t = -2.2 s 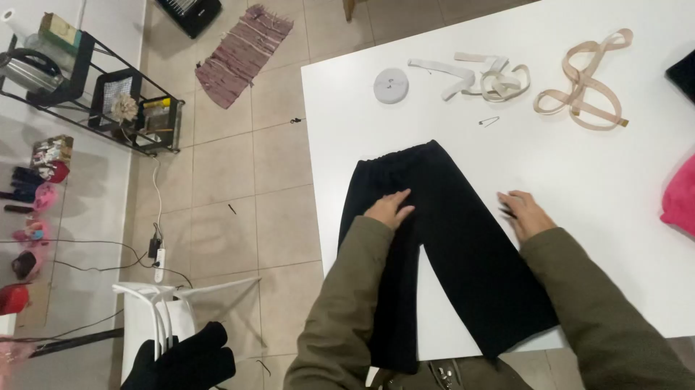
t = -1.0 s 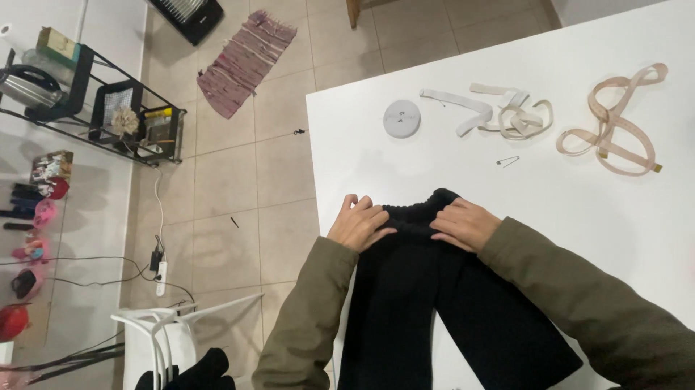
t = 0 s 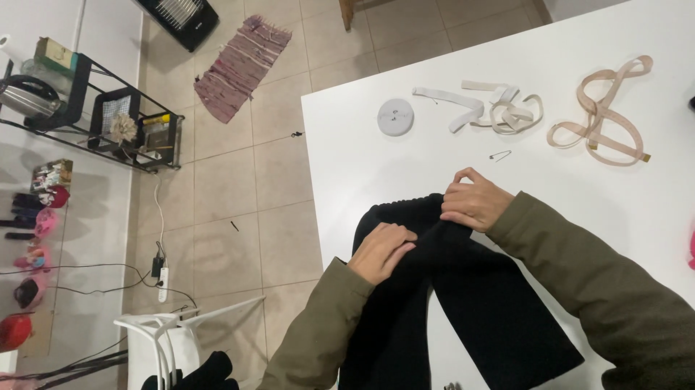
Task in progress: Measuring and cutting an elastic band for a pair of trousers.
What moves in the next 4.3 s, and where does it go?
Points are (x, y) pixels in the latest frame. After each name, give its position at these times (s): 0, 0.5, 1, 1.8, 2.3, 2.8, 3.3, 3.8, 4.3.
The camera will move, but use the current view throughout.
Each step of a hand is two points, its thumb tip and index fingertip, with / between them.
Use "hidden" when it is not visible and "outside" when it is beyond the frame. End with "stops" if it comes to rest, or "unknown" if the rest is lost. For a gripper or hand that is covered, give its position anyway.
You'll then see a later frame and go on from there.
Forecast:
black trousers with gathered elastic waist: (432, 276) (436, 289) (429, 291) (418, 287) (418, 286) (424, 298) (426, 310) (441, 322) (426, 315)
left hand: (412, 245)/(412, 240) (421, 261)/(420, 254) (406, 278)/(398, 279) (367, 260)/(365, 259) (354, 254)/(352, 254) (340, 259)/(338, 259) (410, 318)/(391, 302) (391, 326)/(360, 304) (426, 332)/(388, 337)
right hand: (445, 218)/(451, 215) (431, 242)/(435, 240) (423, 258)/(431, 262) (429, 304)/(444, 303) (437, 313)/(456, 309) (459, 340)/(480, 328) (451, 298)/(443, 285) (518, 326)/(534, 301) (453, 307)/(433, 293)

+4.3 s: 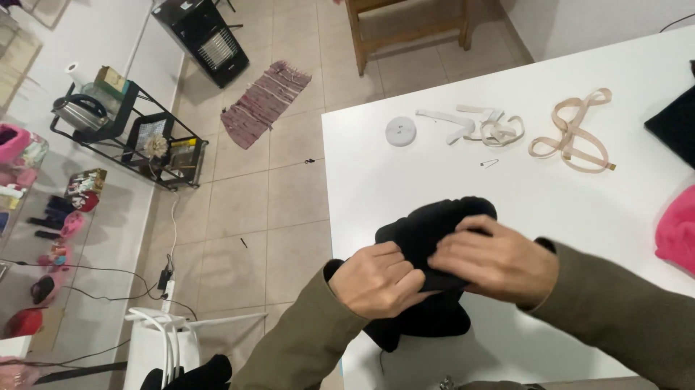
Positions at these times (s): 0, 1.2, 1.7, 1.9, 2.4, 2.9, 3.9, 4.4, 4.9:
black trousers with gathered elastic waist: (429, 276) (431, 278) (418, 272) (420, 268) (430, 236) (414, 236) (419, 245) stops
left hand: (429, 288)/(397, 287) (338, 296)/(305, 291) (357, 267)/(341, 249) (355, 261)/(341, 243) (356, 197)/(347, 182) (386, 315)/(390, 314) (383, 332)/(382, 325) (422, 326)/(420, 317) (424, 331)/(421, 326)
right hand: (452, 272)/(436, 256) (553, 231)/(571, 210) (519, 234)/(529, 202) (514, 227)/(515, 202) (485, 146)/(484, 129) (512, 290)/(507, 290) (503, 316)/(505, 318) (475, 323)/(481, 324) (476, 321)/(485, 322)

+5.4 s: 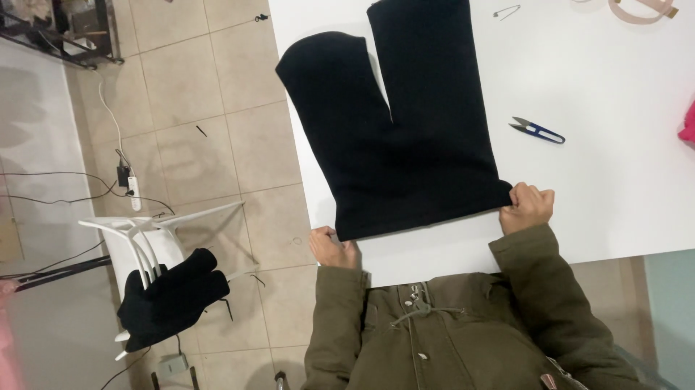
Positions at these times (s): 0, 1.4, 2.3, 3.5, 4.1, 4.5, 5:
black trousers with gathered elastic waist: (400, 132) (451, 253) (415, 191) (413, 186) stops
left hand: (342, 237)/(335, 233) (301, 183)/(291, 155) (372, 120)/(374, 103) (363, 111)/(362, 112) (351, 122)/(355, 112) (347, 122)/(349, 114) (371, 120)/(367, 121)
right hand: (516, 197)/(513, 205) (621, 82)/(618, 72) (405, 110)/(403, 95) (408, 113)/(408, 110) (427, 116)/(424, 113) (433, 115)/(429, 111) (421, 120)/(418, 112)

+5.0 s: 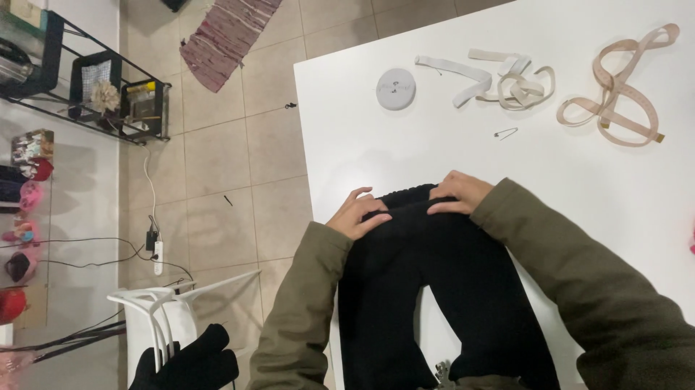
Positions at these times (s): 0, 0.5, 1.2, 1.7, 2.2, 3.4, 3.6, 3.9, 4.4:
black trousers with gathered elastic waist: (428, 276) (425, 271) (425, 276) (430, 274) (427, 271) (503, 346) (444, 304) (420, 253) (421, 235)
left hand: (388, 217)/(385, 216) (371, 207)/(366, 208) (369, 212)/(364, 196) (426, 195)/(428, 181) (371, 191)/(373, 186) outside (334, 289)/(304, 290) (356, 189)/(336, 163) (416, 306)/(413, 275)
right hand: (433, 216)/(430, 207) (450, 199)/(450, 198) (448, 191)/(446, 182) (444, 189)/(437, 182) (457, 176)/(440, 173) outside (592, 220)/(624, 209) (449, 171)/(457, 136) (435, 299)/(432, 262)

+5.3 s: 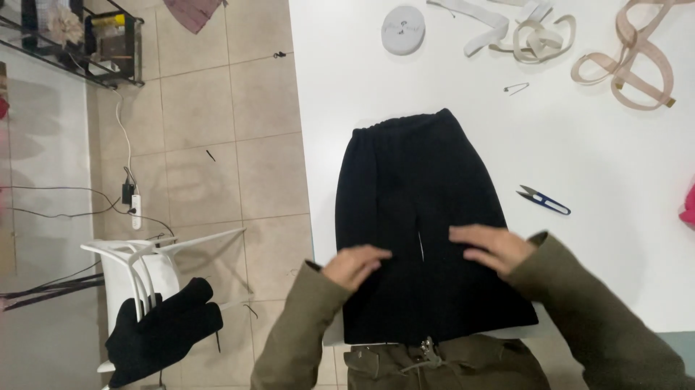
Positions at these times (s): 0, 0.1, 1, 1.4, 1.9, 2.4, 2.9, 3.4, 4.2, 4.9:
black trousers with gathered elastic waist: (421, 222) (421, 222) (417, 230) (415, 232) (413, 224) (414, 224) (414, 224) (413, 223) (409, 206) (399, 211)
left hand: (377, 264)/(389, 255) (364, 197)/(375, 183) (357, 134)/(346, 148) (352, 134)/(339, 149) (390, 160)/(382, 152) (376, 153)/(372, 153) (361, 154)/(357, 155) (349, 145)/(348, 131) (337, 132)/(322, 108) (416, 354)/(428, 329)
right hand: (467, 256)/(450, 237) (455, 187)/(444, 171) (419, 158)/(426, 155) (414, 171)/(419, 168) (403, 154)/(399, 140) (416, 145)/(410, 139) (425, 141)/(424, 135) (424, 127)/(421, 116) (430, 115)/(435, 98) (447, 319)/(438, 287)

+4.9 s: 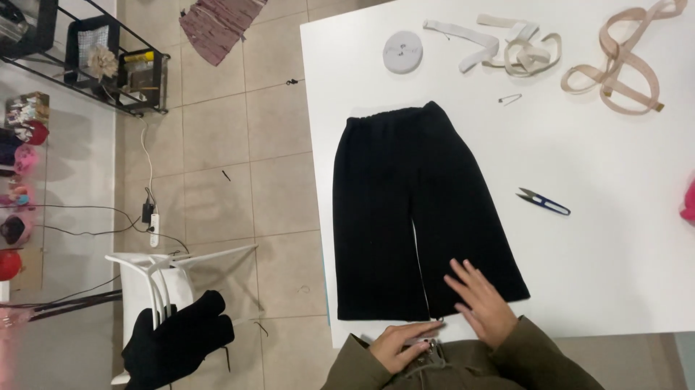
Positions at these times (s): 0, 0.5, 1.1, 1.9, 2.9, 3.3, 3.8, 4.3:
black trousers with plain waist: (176, 341) (176, 341) (176, 341) (176, 341) (135, 387) outside outside outside
left hand: (425, 342)/(437, 319) outside outside outside outside outside outside outside
right hand: (455, 310)/(446, 279) (488, 330)/(475, 320) outside/(418, 386) outside (123, 370)/(122, 362) outside/(166, 386) outside outside

